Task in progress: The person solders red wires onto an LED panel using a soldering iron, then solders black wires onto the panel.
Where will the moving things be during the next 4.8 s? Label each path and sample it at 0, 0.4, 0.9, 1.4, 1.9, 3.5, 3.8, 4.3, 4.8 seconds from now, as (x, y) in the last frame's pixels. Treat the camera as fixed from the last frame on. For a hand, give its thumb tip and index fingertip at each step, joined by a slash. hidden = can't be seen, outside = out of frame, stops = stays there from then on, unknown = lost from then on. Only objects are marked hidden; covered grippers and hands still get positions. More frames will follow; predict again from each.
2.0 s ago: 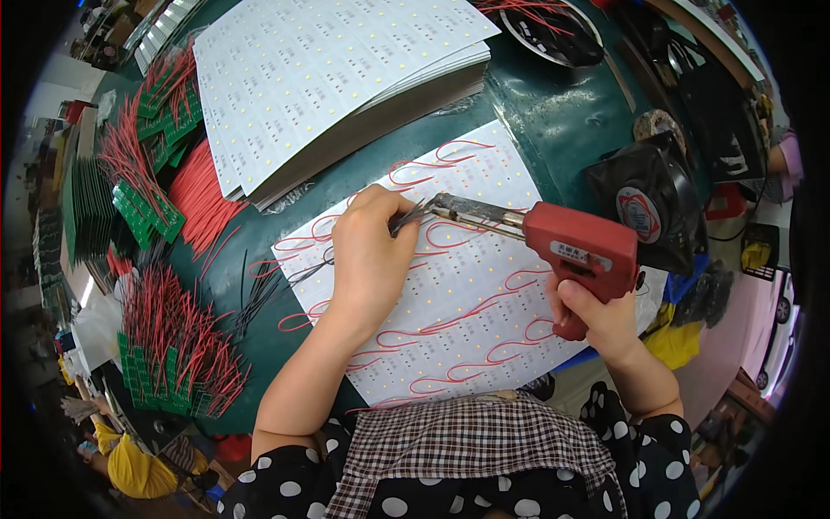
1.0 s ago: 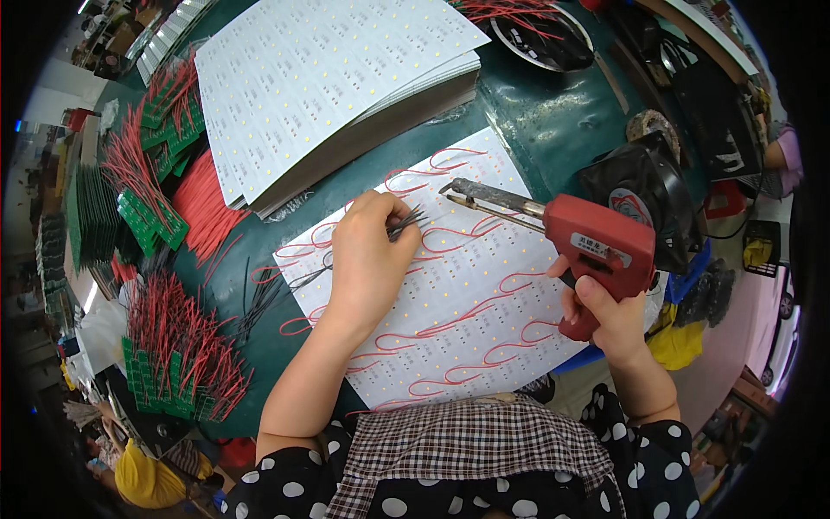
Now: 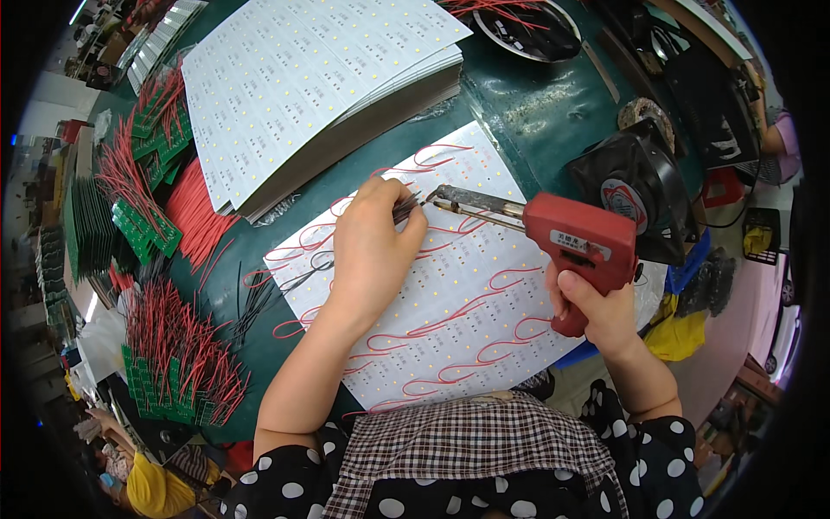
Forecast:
red soldering gun: (571, 234) (583, 237) (596, 230) (585, 219) (573, 207) (538, 210) (544, 208) (553, 208) (577, 195)
white LED panel with wire loops: (433, 276) (433, 276) (408, 268) stops
small bunch of black wires: (403, 208) (404, 207) (347, 199) (307, 225) (366, 196) (381, 196) (381, 197) (380, 197) (381, 168)
left hand: (413, 212)/(403, 210) (413, 212)/(402, 208) (359, 206)/(345, 199) (347, 237)/(342, 223) (381, 195)/(379, 180) (388, 200)/(379, 198) (389, 199)/(379, 197) (389, 200)/(379, 196) (389, 163)/(378, 165)
right hand: (559, 277)/(557, 265) (569, 281)/(564, 241) (583, 270)/(575, 236) unknown

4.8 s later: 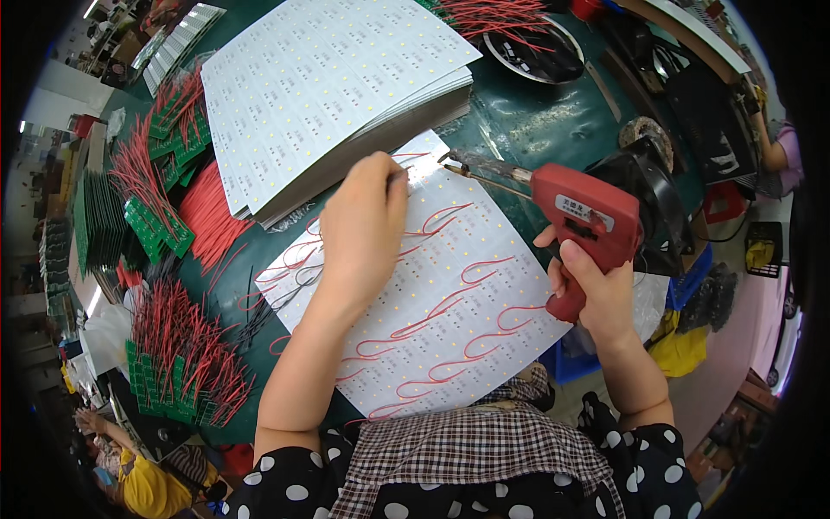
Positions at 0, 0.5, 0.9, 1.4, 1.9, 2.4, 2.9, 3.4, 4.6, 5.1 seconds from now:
red soldering gun: (576, 210) (565, 213) (556, 218) (636, 245) (690, 227) (761, 271) (576, 205) (569, 208) (647, 313) (513, 373)
small bunch of black wires: (392, 182) (403, 189) (403, 191) (408, 186) (361, 210) (380, 169) (412, 178) (416, 179) (375, 171) (301, 352)
left hand: (400, 178)/(389, 180) (416, 189)/(408, 191) (413, 191)/(405, 193) (414, 190)/(405, 190) (374, 210)/(366, 205) (410, 159)/(408, 155) (426, 182)/(417, 183) (430, 181)/(419, 183) (376, 173)/(365, 170) (311, 352)/(306, 350)
right hand: (567, 242)/(557, 230) (554, 249)/(547, 234) (545, 259)/(547, 241) (616, 287)/(611, 235) (701, 243)/(687, 224) (753, 317)/(747, 269) (566, 246)/(561, 211) (556, 245)/(558, 236) (621, 351)/(630, 304) (498, 419)/(494, 366)

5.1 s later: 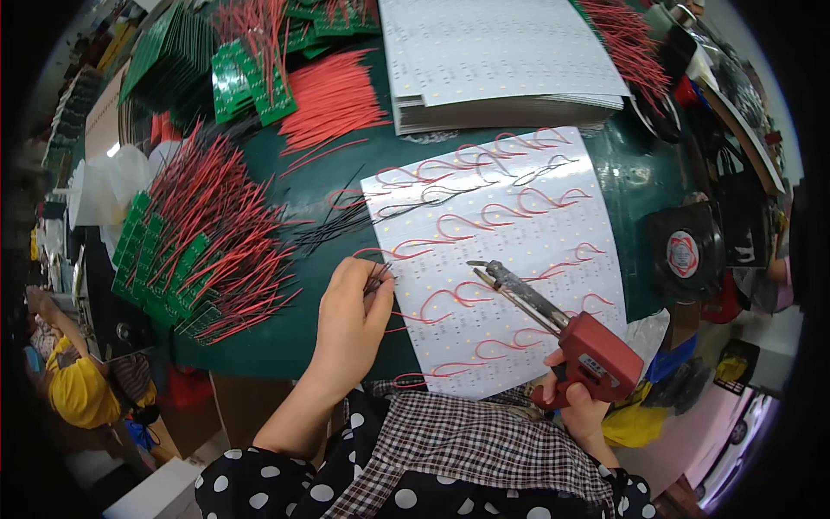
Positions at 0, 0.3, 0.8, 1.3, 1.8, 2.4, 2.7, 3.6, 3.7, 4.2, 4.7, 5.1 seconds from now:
red soldering gun: (591, 349) (550, 351) (541, 351) (545, 355) (577, 346) (581, 345) (578, 344) (578, 342) (573, 341) stops
small bunch of black wires: (375, 279) (378, 292) (383, 293) (381, 294) (358, 359) (330, 337) (345, 332) (392, 314) (396, 304) (399, 288) (365, 302) (365, 327)
left hand: (388, 283)/(382, 279) (392, 293)/(383, 289) (393, 292)/(386, 291) (393, 294)/(384, 290) (384, 365)/(397, 341) (321, 335)/(350, 315) (357, 360)/(377, 344) (405, 314)/(413, 295) (401, 299)/(402, 281) (407, 289)/(408, 275) (387, 292)/(383, 282) (389, 330)/(390, 313)
right hand: (574, 390)/(568, 344) (533, 391)/(528, 348) (515, 391)/(513, 360) (520, 397)/(519, 355) (557, 386)/(568, 332) (562, 386)/(567, 334) (560, 384)/(563, 333) (562, 381)/(566, 331) (556, 381)/(553, 336) (549, 383)/(540, 343) (548, 382)/(541, 342) (554, 380)/(547, 338)

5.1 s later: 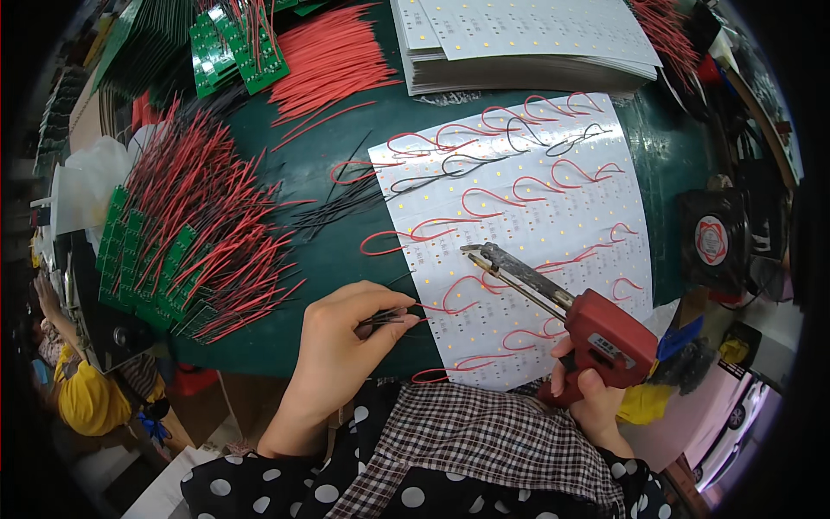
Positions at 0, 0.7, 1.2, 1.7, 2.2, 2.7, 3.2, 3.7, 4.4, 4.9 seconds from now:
red soldering gun: (603, 331) (605, 335) (595, 334) (581, 338) (599, 342) (585, 341) (584, 339) (620, 330) (634, 327) (640, 329)
small bunch of black wires: (380, 319) (400, 336) (410, 272) (413, 272) (415, 268) (411, 264) (399, 234) (385, 199) (426, 189) (440, 289)
left hand: (408, 321)/(408, 302) (391, 343)/(404, 330) (423, 271)/(416, 267) stops
right hand: (588, 375)/(578, 325) (589, 380)/(586, 321) (577, 378)/(566, 333) (566, 380)/(550, 353) (569, 387)/(567, 339) (565, 383)/(550, 354) (558, 384)/(550, 352) (605, 373)/(600, 317) (620, 366)/(621, 316) (625, 368)/(628, 317)

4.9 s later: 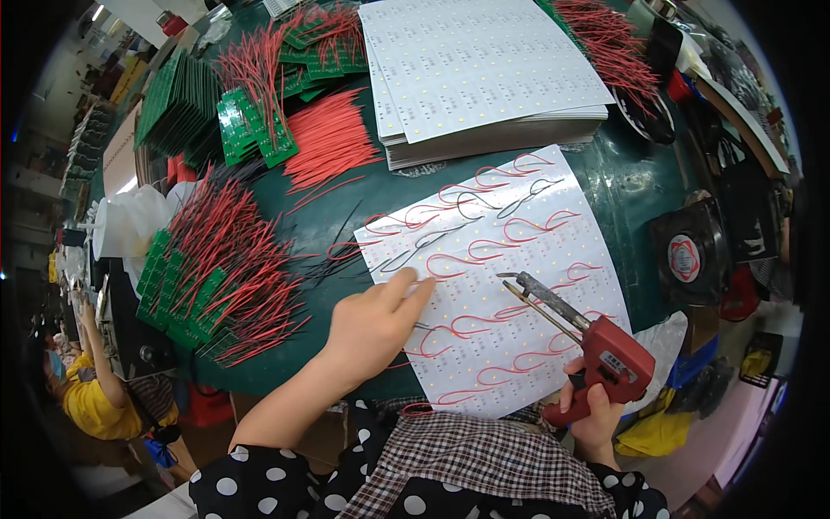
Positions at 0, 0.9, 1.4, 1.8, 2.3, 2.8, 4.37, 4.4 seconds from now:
red soldering gun: (611, 352) (751, 333) (718, 339) (669, 309) (670, 327) (618, 386) (565, 394) (569, 392)
small bunch of black wires: (419, 324) (429, 230) (460, 286) (445, 294) (426, 304) (407, 314) (427, 321) (426, 322)
left hand: (408, 310)/(427, 290) (427, 236)/(428, 217) (448, 283)/(453, 265) (474, 255)/(485, 235) (437, 296)/(447, 273) (419, 318)/(415, 309) (429, 327)/(423, 321) (428, 327)/(422, 322)
right hand: (596, 389)/(601, 342) (739, 344)/(749, 331) (708, 367)/(705, 334) (671, 331)/(655, 307) (666, 351)/(653, 325) (593, 424)/(596, 375) (528, 427)/(540, 391) (529, 426)/(542, 389)

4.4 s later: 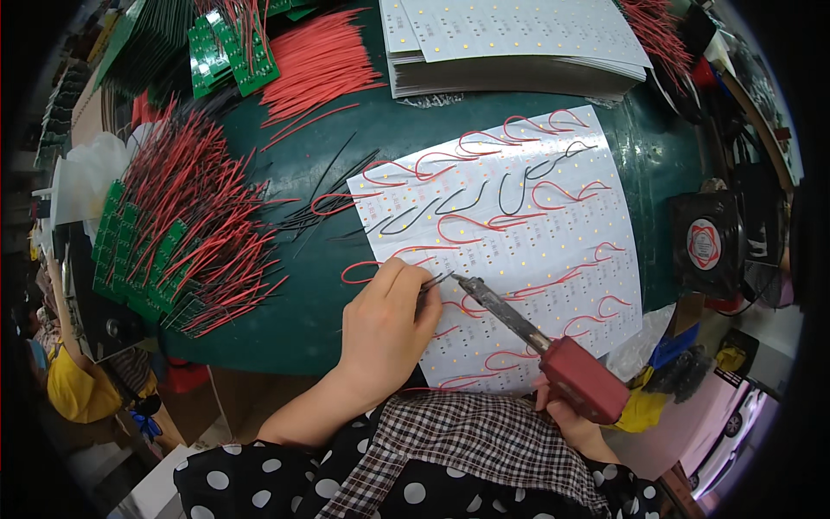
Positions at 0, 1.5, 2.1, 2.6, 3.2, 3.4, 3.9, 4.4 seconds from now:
red soldering gun: (576, 372) (610, 363) (578, 365) (591, 369) (602, 362) (596, 362) (588, 363) (581, 367)
small bunch of black wires: (428, 287) (444, 301) (441, 283) (443, 280) hidden hidden hidden hidden
left hand: (430, 293)/(424, 286) (446, 303)/(453, 288) (451, 284)/(447, 280) (452, 285)/(444, 281) (466, 278)/(471, 273) (464, 281)/(466, 281) stops
right hand: (533, 407)/(547, 366) (584, 403)/(582, 356) (545, 398)/(552, 362) (554, 400)/(560, 358) (579, 398)/(575, 351) (573, 393)/(569, 349) (557, 393)/(554, 370) (544, 397)/(551, 363)

